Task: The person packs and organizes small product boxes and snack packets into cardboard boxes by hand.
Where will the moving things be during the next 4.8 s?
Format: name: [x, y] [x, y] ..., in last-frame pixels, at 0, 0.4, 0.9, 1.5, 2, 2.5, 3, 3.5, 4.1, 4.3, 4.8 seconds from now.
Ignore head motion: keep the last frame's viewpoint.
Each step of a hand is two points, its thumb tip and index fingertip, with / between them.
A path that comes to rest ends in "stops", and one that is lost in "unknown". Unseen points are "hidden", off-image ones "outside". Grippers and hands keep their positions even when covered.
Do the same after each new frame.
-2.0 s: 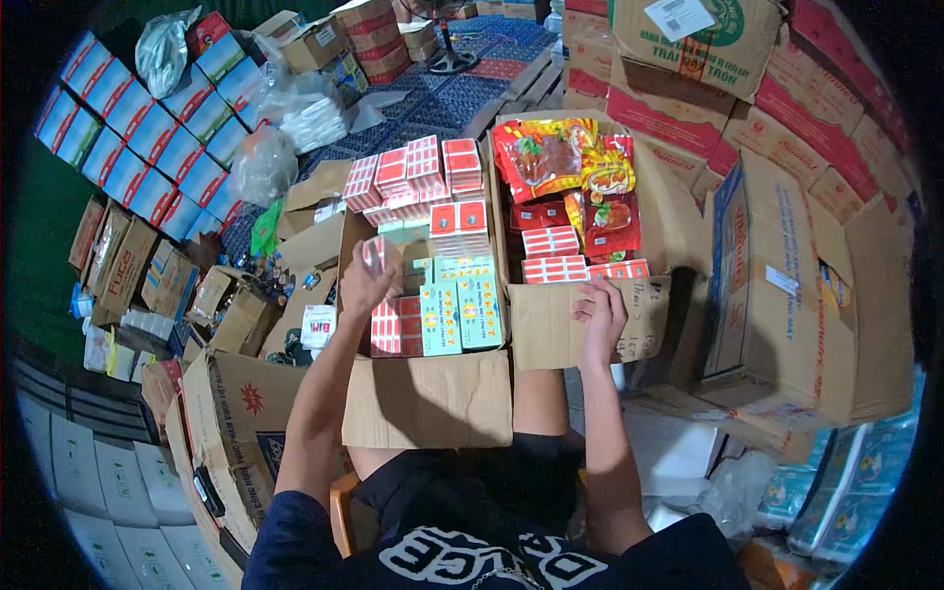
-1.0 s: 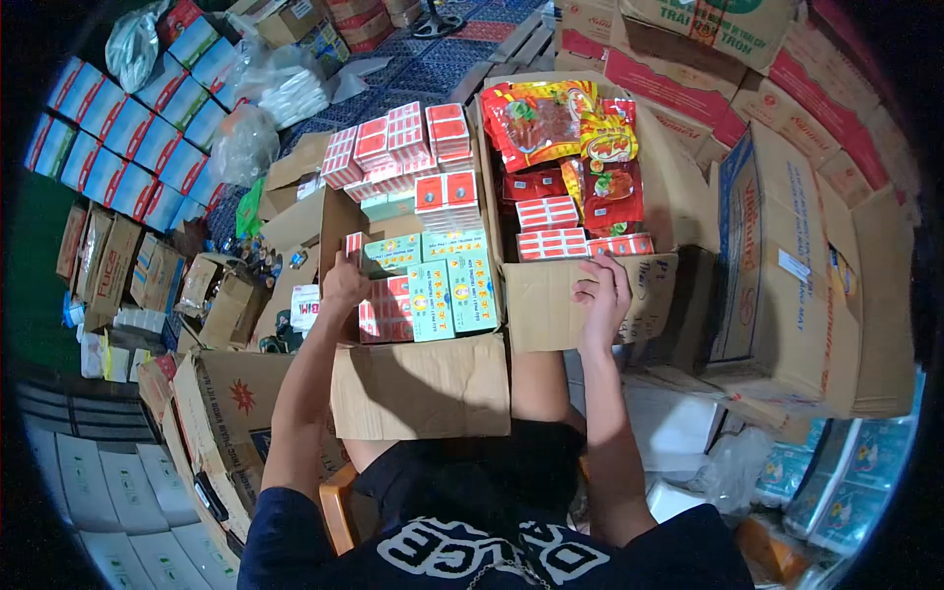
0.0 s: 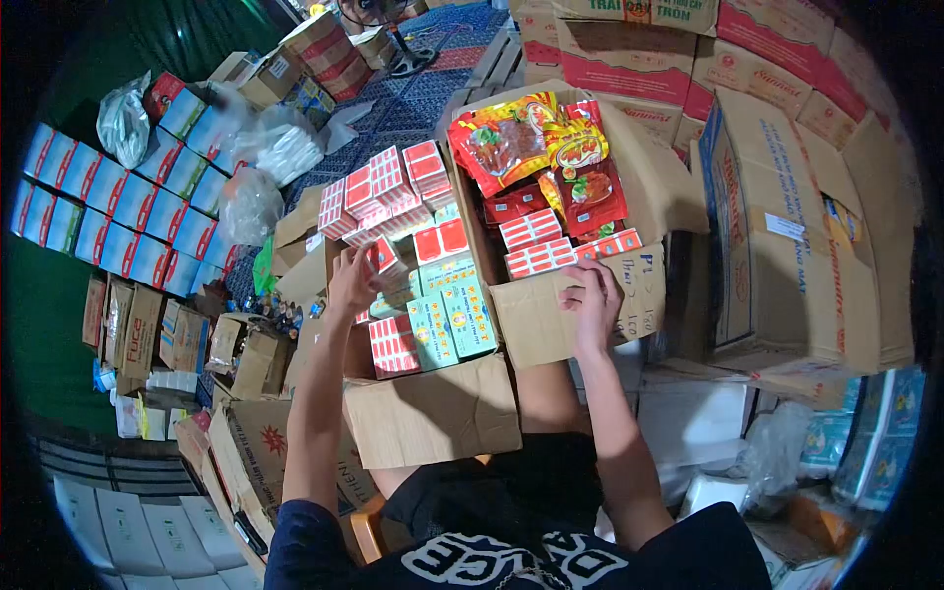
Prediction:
red and white card pack: [441, 242] [441, 242] [441, 242] [441, 242] [441, 242] [445, 241] [387, 254] [366, 268] [391, 338] [396, 335] hidden
red and white card pack: [529, 230] [529, 230] [529, 230] [529, 230] [529, 230] [529, 230] [529, 230] [529, 230] [529, 230] [529, 230] [550, 226]
left hand: [379, 284]/[371, 245] [377, 280]/[378, 240] [381, 271]/[382, 258] [390, 269]/[381, 272] [413, 246]/[406, 250] [445, 266]/[437, 219] [375, 275]/[372, 239] [372, 284]/[351, 253] [417, 360]/[390, 341] [410, 364]/[392, 344] [547, 234]/[544, 201]

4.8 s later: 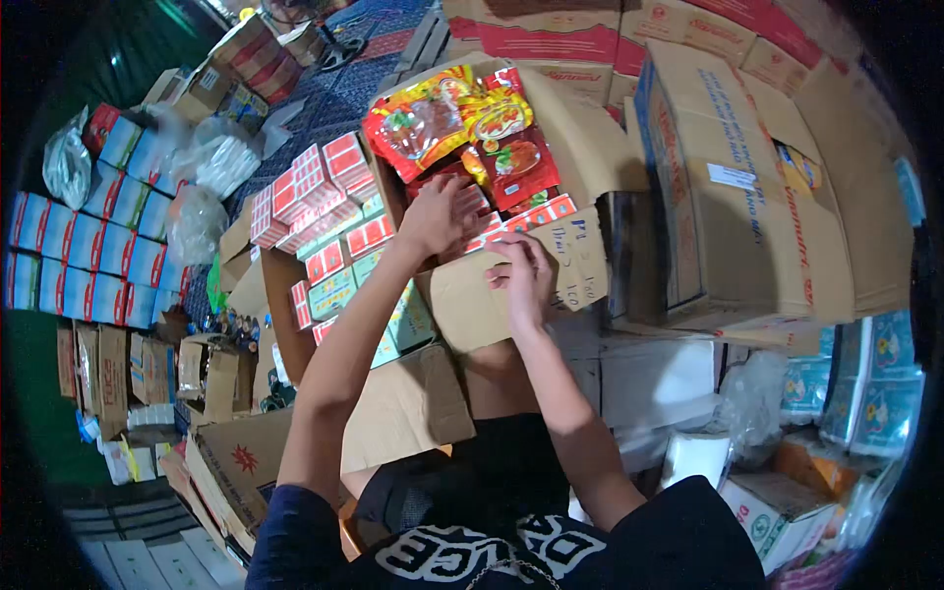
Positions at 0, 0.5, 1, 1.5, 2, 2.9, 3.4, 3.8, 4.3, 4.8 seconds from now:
red and white card pack: [475, 204] [461, 208] [373, 289] [293, 356] [309, 357] stops
red and white card pack: [484, 236] [484, 236] [484, 236] [484, 236] [484, 236] [484, 236] [484, 236] [480, 233] [453, 209] [308, 255]
left hand: [470, 213]/[463, 178] [464, 219]/[454, 170] [354, 292]/[329, 260] [272, 354]/[270, 344] [298, 360]/[290, 343] [309, 348]/[309, 331] [402, 239]/[404, 220] [480, 257]/[482, 230] [471, 235]/[433, 207] [320, 273]/[290, 253]
right hand: [514, 241]/[509, 234] [485, 250]/[492, 226] [391, 332]/[402, 276] [391, 364]/[379, 345] [399, 359]/[390, 341] [406, 385]/[386, 348] [402, 360]/[391, 330] [414, 337]/[414, 318] [406, 336]/[409, 306] [404, 339]/[408, 309]

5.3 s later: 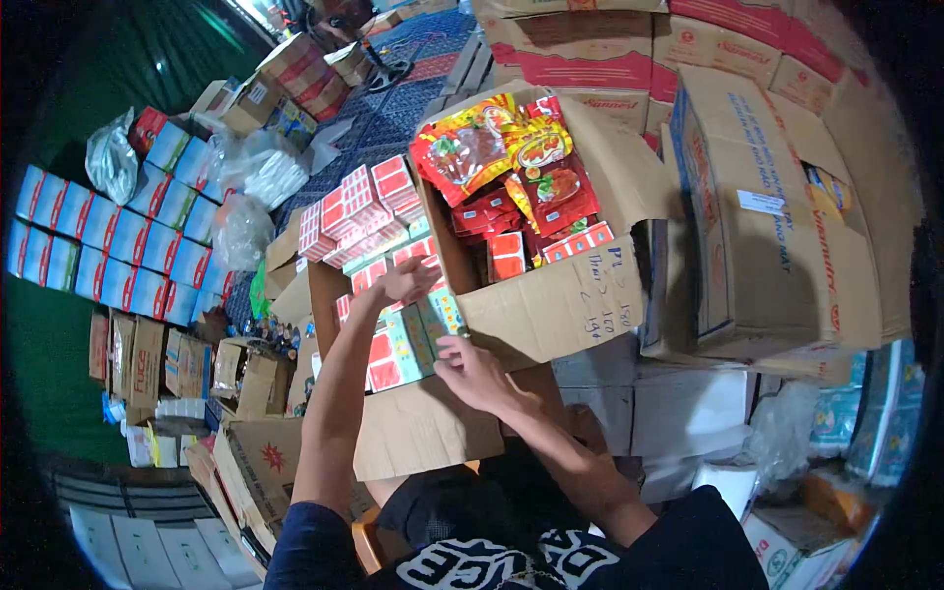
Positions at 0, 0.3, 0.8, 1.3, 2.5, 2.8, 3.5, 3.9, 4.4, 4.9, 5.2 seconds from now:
red and white card pack: [507, 255] [507, 255] [508, 249] [512, 243] [369, 305] stops
red and white card pack: [578, 243] [578, 243] [578, 243] [578, 243] [578, 243] [578, 243] [565, 238] [412, 238] [323, 322] [314, 310] [330, 308]
left hand: [432, 281]/[431, 268] [431, 224]/[428, 216] [525, 265]/[508, 266] [517, 249]/[493, 236] [370, 324]/[360, 295] [451, 260]/[448, 232] [557, 257]/[548, 248] [389, 234]/[403, 253] [307, 330]/[331, 338] [306, 312]/[321, 321] [334, 318]/[319, 319]
right hand: [440, 365]/[444, 339] [439, 367]/[445, 342] [448, 359]/[453, 334] [445, 365]/[450, 340] [449, 366]/[451, 344] [446, 371]/[449, 346] [457, 373]/[463, 343] stops

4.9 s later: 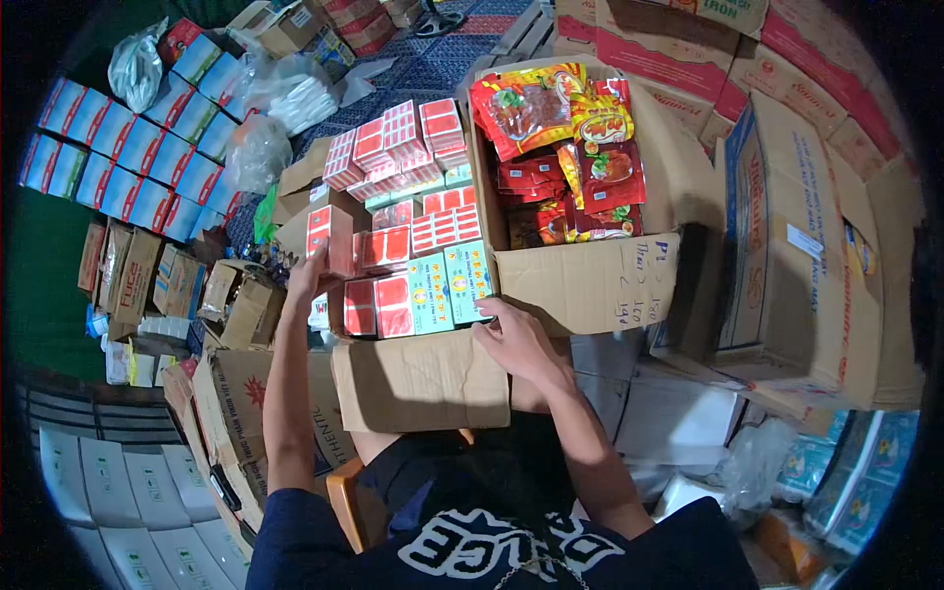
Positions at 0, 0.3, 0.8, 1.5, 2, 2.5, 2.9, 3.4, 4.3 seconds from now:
left hand: [323, 241]/[335, 254] [349, 252]/[332, 251] [360, 241]/[355, 223] [557, 260]/[560, 229] [540, 268]/[529, 223] [544, 252]/[531, 224] [554, 229]/[545, 217] [489, 226]/[487, 210] [412, 331]/[368, 283]
right hand: [478, 326]/[483, 302] [480, 327]/[483, 303] [480, 325]/[484, 302] [495, 328]/[499, 301] [504, 320]/[506, 297] [504, 319]/[507, 298] [502, 322]/[505, 301] [483, 318]/[487, 294] [449, 356]/[452, 320]

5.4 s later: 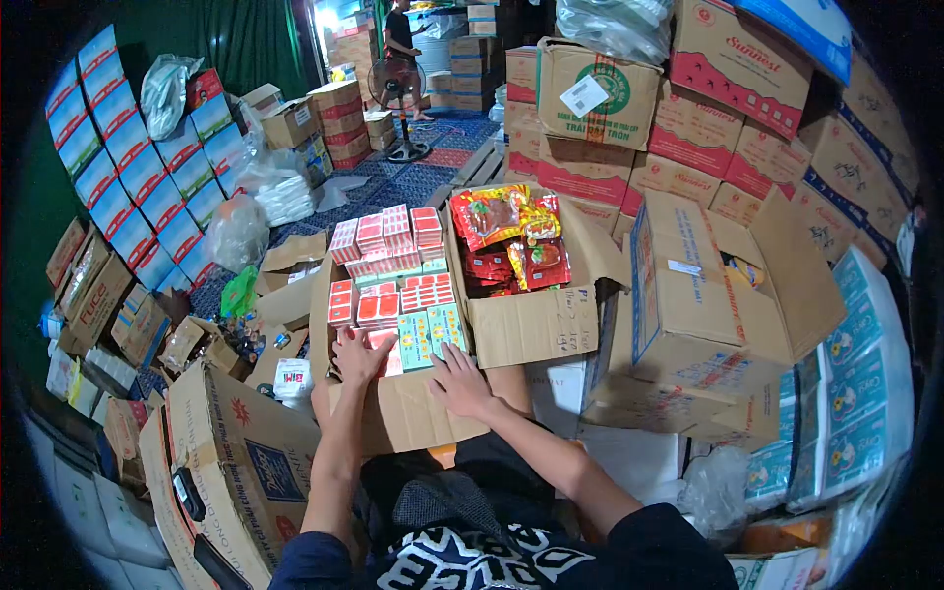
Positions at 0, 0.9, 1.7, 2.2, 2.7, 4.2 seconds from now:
red and white card pack: [354, 344] [334, 356] stops
left hand: [397, 343]/[369, 337] [266, 323]/[263, 304] [191, 451]/[194, 384] [189, 474]/[189, 394] [181, 486]/[179, 392] [303, 295]/[309, 283]

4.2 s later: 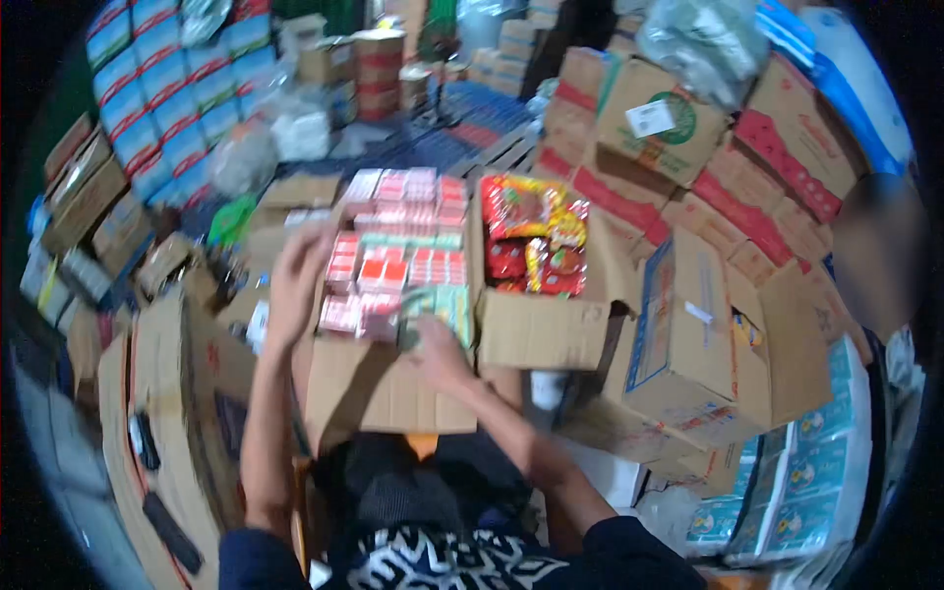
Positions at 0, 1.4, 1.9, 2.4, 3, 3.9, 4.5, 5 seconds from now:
red and white card pack: [379, 316] [416, 274] [385, 300] [415, 339] [535, 264] [492, 280] stops
red and white card pack: [341, 313] [380, 330] [366, 327] [433, 329] [571, 263] [507, 282] stops
left hand: [325, 249]/[331, 236] [352, 309]/[373, 307] [343, 307]/[361, 305] [354, 311]/[372, 298] [383, 322]/[386, 314] [354, 312]/[350, 302] [357, 314]/[352, 303] [361, 318]/[358, 308]
right hand: [405, 358]/[414, 322] [433, 294]/[434, 286] [399, 327]/[400, 317] [427, 348]/[426, 331] [577, 269]/[552, 260] [478, 278]/[489, 263] [396, 311]/[433, 274] [399, 319]/[428, 280]

